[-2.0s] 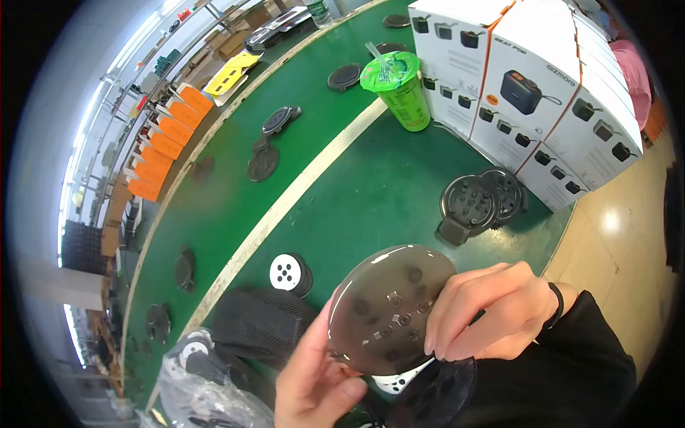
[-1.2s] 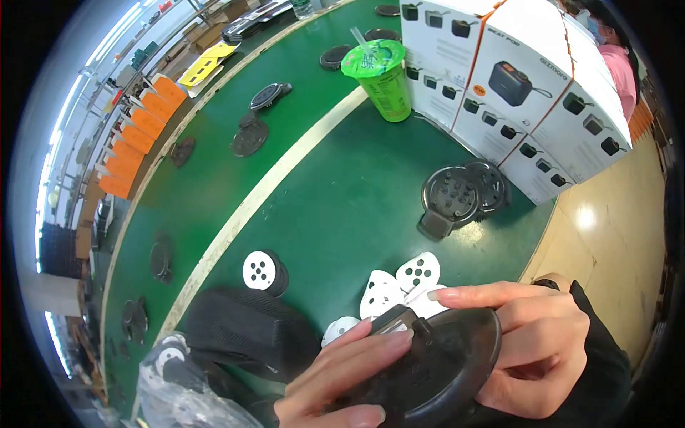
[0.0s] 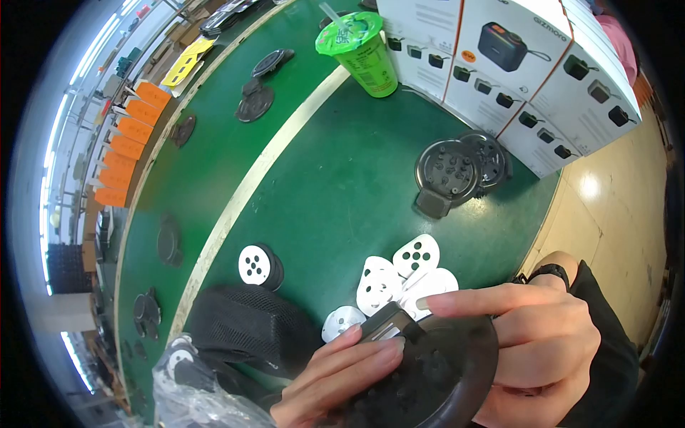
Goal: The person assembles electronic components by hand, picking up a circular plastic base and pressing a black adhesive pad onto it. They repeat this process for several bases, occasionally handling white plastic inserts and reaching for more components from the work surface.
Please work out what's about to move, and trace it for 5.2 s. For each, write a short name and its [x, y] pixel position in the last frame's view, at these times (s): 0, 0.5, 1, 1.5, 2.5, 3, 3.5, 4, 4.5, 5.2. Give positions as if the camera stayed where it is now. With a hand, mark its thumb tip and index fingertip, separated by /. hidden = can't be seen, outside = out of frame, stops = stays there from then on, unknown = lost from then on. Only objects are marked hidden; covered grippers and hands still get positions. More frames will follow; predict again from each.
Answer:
smoky round plastic base: [424, 372] [379, 332] [375, 326] [380, 329] [364, 344] [325, 354] [332, 376] [337, 406] [332, 346] [309, 356]
black round adhesive pad: [417, 380] [381, 354] [382, 351] [383, 352] [361, 370] [328, 368] [330, 388] [331, 372] [332, 359] [306, 373]
left hand: [318, 423]/[361, 345] [360, 397]/[309, 336] [353, 381]/[297, 334] [357, 382]/[296, 344] [344, 376]/[298, 342] [298, 385]/[259, 334] [310, 401]/[272, 360] [316, 423]/[286, 390] [353, 400]/[274, 318] [324, 403]/[231, 323]
right hand: [447, 378]/[477, 385] [431, 331]/[432, 325] [421, 319]/[422, 317] [417, 336]/[428, 326] [389, 354]/[394, 340] [393, 396]/[365, 290] [362, 367]/[384, 342] [360, 395]/[394, 370] [330, 330]/[366, 321] [365, 394]/[342, 329]

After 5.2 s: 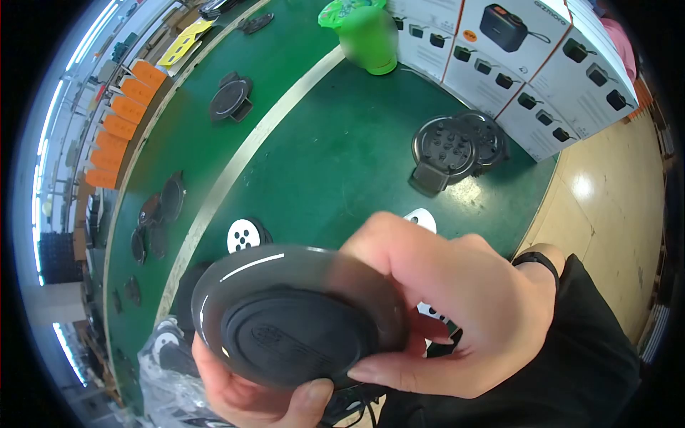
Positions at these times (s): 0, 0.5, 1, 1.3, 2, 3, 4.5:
smoky round plastic base: [300, 316] [314, 303] [245, 171] [206, 128] outside stops
black round adhesive pad: [296, 337] [316, 319] [243, 170] [203, 127] outside stops
black round adhesive pad: [243, 236] [243, 236] [243, 236] [243, 236] [248, 207] [336, 291] [285, 259]
white perforated backing paper: [243, 236] [243, 236] [243, 236] [243, 236] [248, 207] [342, 277] [406, 288]
left hand: [317, 377]/[213, 283] [216, 385]/[208, 277] [196, 173]/[207, 156] [195, 136]/[195, 137] [267, 230]/[234, 166] [316, 358]/[288, 306] [234, 263]/[224, 233]
right hand: [364, 367]/[340, 284] [354, 327]/[370, 295] [378, 235]/[364, 209] [403, 216]/[391, 209] [376, 260]/[368, 230] [353, 356]/[369, 354] [441, 309]/[444, 304]

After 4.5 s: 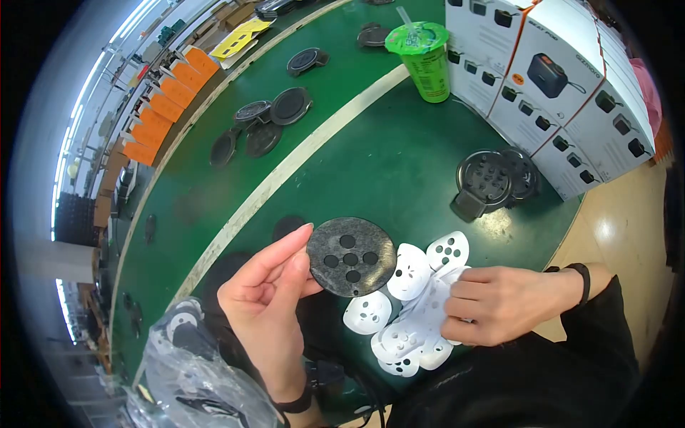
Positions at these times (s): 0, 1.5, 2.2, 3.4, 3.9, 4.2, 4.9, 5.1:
black round adhesive pad: [351, 257] [508, 213] [489, 269] [421, 338] [445, 286] [409, 341] [442, 342] [440, 341]
smoky round plastic base: [253, 111] [258, 94] [317, 188] [394, 302] [328, 254] [368, 274] [450, 313] [450, 308]
left hand: [301, 254]/[295, 225] [244, 89]/[240, 92] [311, 228]/[285, 187] [373, 369]/[353, 263] [307, 291]/[282, 232] [350, 330]/[302, 265] [318, 349]/[387, 299] [302, 356]/[386, 305]
right hand: [469, 322]/[473, 316] [517, 196]/[516, 172] [505, 245]/[494, 239] [446, 309]/[442, 288] [453, 263]/[450, 242] [445, 311]/[442, 295] [454, 321]/[478, 336] [461, 316]/[476, 329]

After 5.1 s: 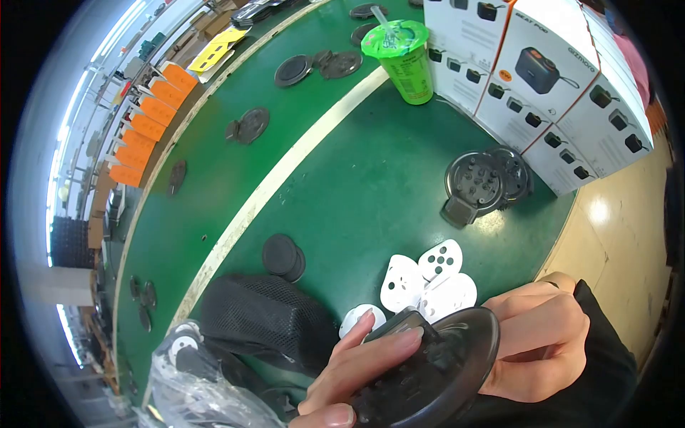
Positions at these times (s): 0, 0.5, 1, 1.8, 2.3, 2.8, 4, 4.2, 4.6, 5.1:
black round adhesive pad: [430, 372] [429, 370] [431, 382] [439, 382] [432, 380] [393, 360] [405, 357] [418, 351] [431, 341] [419, 322]
smoky round plastic base: [430, 367] [431, 362] [410, 354] [442, 375] [431, 368] [396, 334] [403, 340] [414, 336] [425, 329] [419, 315]
left hand: [296, 393]/[377, 328] [322, 392]/[386, 325] [371, 387]/[321, 335] [331, 386]/[390, 327] [381, 419]/[354, 365] [374, 378]/[332, 333] [360, 378]/[306, 335] [366, 382]/[308, 341] [358, 390]/[296, 353] [355, 359]/[320, 311]
right hand: [452, 344]/[465, 363] [451, 348]/[471, 368] [434, 337]/[449, 347] [451, 392]/[475, 391] [453, 362]/[460, 370] [451, 359]/[465, 335] [439, 346]/[468, 358] [425, 341]/[461, 344] [465, 337]/[460, 331] [425, 373]/[410, 294]

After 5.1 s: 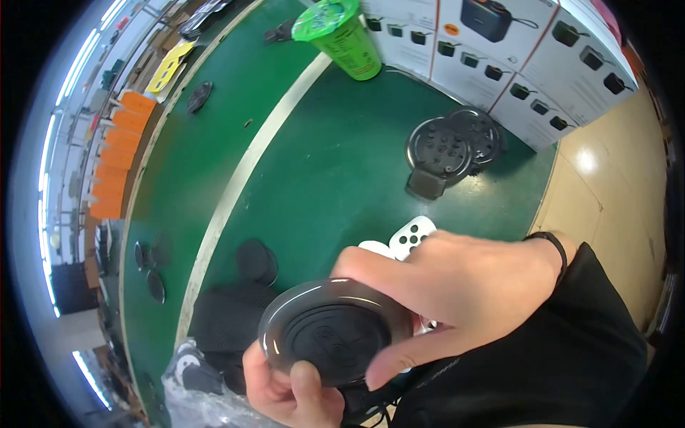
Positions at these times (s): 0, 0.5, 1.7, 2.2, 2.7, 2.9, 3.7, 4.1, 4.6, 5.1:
black round adhesive pad: [334, 340] [186, 198] [162, 149] stops
smoky round plastic base: [335, 332] [189, 200] [165, 149] stops
black round adhesive pad: [253, 260] [253, 260] [256, 258] [326, 327] [326, 358] [326, 361] [354, 364] [326, 360] [323, 348] [349, 329]
left hand: [306, 369]/[274, 319] [181, 192]/[188, 176] [258, 252]/[233, 238] [309, 336]/[295, 312] [349, 387]/[280, 314] [346, 387]/[275, 325] [364, 408]/[337, 345] [352, 400]/[309, 369] [350, 389]/[323, 374] [343, 378]/[324, 316]
right hand: [386, 378]/[359, 293] [370, 268]/[341, 211] [419, 303]/[393, 275] [367, 319]/[389, 277] [353, 393]/[353, 380] [352, 402]/[345, 386] [374, 403]/[387, 399] [355, 407]/[356, 405] [360, 400]/[369, 399] [369, 377]/[385, 371]

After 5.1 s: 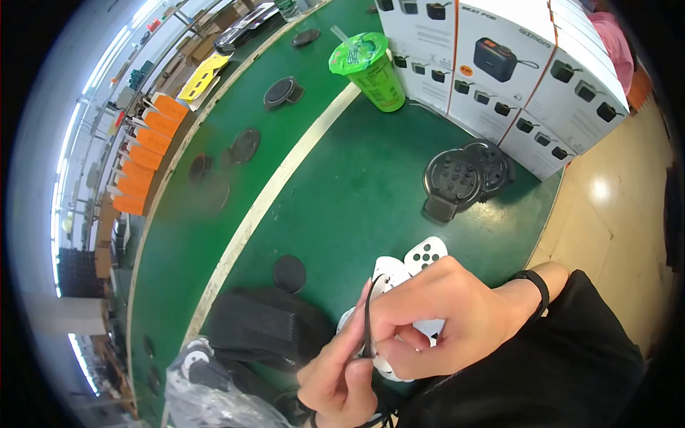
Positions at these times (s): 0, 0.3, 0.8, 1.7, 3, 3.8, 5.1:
black round adhesive pad: [371, 316] [363, 316] [367, 315] [471, 236] [332, 364] [336, 354] [346, 319]
smoky round plastic base: [244, 146] [244, 146] [244, 146] [280, 111] [349, 227] stops
white perforated backing paper: [377, 300] [371, 300] [371, 297] hidden [334, 364] [337, 352] [393, 316]
left hand: [364, 356]/[351, 304] [363, 352]/[348, 302] [375, 345]/[352, 302] [291, 120]/[271, 107] [358, 400]/[297, 336] [367, 367]/[320, 313] [315, 331]/[325, 302]
right hand: [386, 354]/[400, 348] [377, 368]/[385, 349] [388, 360]/[394, 342] [500, 241]/[507, 241] [362, 404]/[370, 397] [366, 393]/[364, 385] [432, 312]/[442, 298]

